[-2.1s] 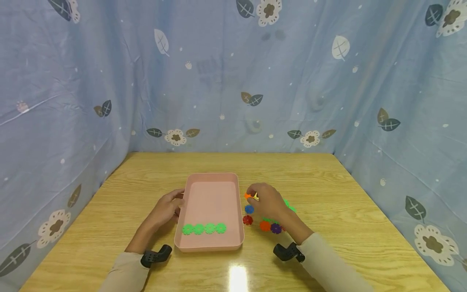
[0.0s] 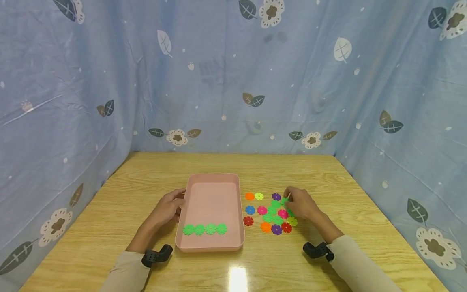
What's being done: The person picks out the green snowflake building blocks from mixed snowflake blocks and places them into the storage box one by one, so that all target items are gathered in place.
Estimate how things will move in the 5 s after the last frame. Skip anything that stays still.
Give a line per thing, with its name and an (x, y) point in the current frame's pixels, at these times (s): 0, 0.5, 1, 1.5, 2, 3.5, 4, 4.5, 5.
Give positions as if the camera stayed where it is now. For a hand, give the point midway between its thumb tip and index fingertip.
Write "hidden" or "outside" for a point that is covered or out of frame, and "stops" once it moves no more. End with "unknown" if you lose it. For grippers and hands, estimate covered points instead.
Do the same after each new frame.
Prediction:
green snowflake block: (285, 201) (282, 197) (273, 196) (259, 194) (245, 198) (236, 232) stops
right hand: (287, 202) (284, 198) (274, 195) (261, 195) (247, 198) (234, 229) stops

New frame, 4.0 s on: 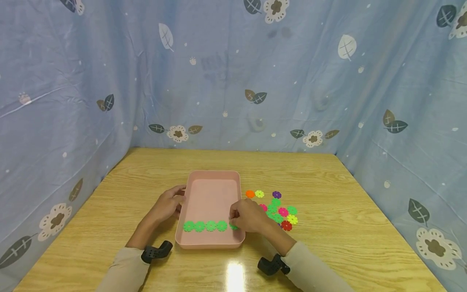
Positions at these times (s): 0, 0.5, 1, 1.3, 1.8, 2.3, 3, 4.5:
right hand: (232, 224) (231, 224) (231, 223) (232, 220) (247, 209) (266, 200) (280, 198) (277, 205)

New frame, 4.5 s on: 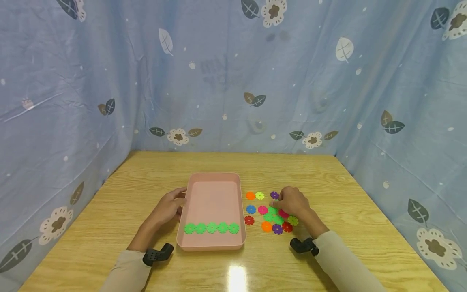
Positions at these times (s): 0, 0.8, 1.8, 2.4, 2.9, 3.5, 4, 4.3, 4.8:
green snowflake block: (277, 204) (278, 201) (274, 192) (258, 188) (243, 188) (227, 192) (213, 198) (209, 202) (202, 209)
right hand: (277, 206) (278, 203) (276, 191) (260, 187) (244, 187) (228, 191) (214, 197) (209, 201) (203, 207)

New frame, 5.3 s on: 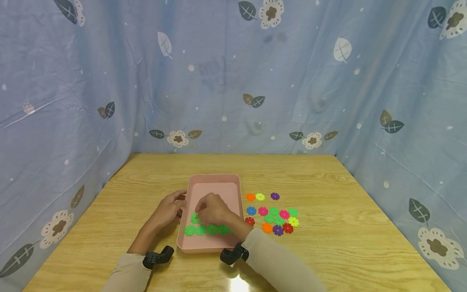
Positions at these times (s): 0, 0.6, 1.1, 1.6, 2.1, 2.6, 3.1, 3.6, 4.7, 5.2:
right hand: (198, 217) (195, 221) (193, 218) (195, 213) (207, 204) (226, 199) (254, 197) (270, 199) (273, 212) (274, 209)

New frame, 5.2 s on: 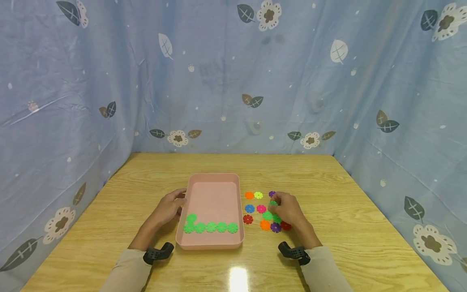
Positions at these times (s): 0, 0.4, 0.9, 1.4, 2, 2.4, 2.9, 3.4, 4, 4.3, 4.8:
green snowflake block: (274, 204) (272, 199) (264, 195) (259, 187) (238, 181) (224, 190) (213, 198) (207, 207) (203, 215) stops
right hand: (272, 207) (272, 201) (266, 195) (260, 186) (239, 180) (226, 189) (215, 198) (208, 205) (205, 215) stops

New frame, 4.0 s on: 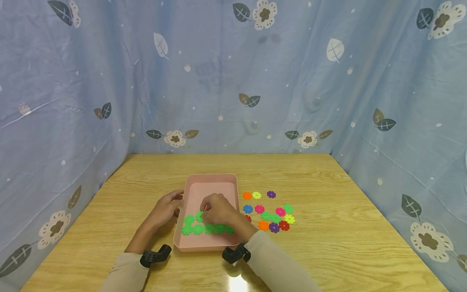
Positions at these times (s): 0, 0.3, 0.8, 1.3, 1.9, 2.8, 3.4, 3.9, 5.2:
right hand: (203, 216) (203, 218) (203, 219) (202, 217) (209, 206) (237, 199) (257, 209) (265, 215) (266, 218)

